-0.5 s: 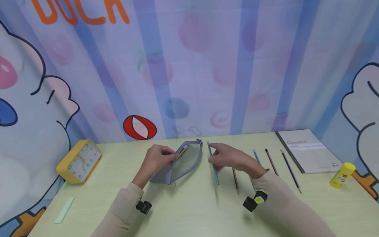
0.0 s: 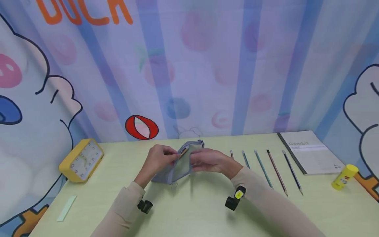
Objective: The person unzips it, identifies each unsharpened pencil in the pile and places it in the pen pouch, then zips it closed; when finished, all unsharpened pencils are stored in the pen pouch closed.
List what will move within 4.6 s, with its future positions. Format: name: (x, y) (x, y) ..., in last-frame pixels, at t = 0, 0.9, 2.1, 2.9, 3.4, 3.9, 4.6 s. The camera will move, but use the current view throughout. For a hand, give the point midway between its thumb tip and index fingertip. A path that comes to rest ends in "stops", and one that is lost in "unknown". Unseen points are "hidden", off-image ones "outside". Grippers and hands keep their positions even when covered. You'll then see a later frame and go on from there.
gray mesh zipper pen pouch: (179, 165) (177, 166) (180, 161) (184, 151) (187, 150) (189, 153) (195, 156)
left hand: (180, 153) (181, 154) (178, 150) (177, 168) (176, 165) (173, 167) (167, 164)
right hand: (187, 155) (182, 158) (181, 173) (184, 163) (186, 157) (209, 139) (220, 144)

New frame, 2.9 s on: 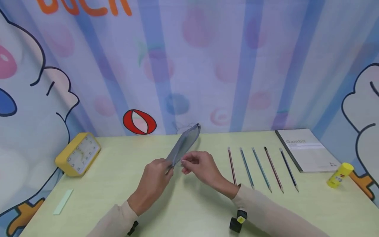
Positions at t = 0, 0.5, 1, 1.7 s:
gray mesh zipper pen pouch: (182, 147) (185, 146) (187, 149) (193, 152)
left hand: (174, 164) (174, 161) (170, 163) (165, 160)
right hand: (182, 159) (184, 153) (207, 136) (218, 141)

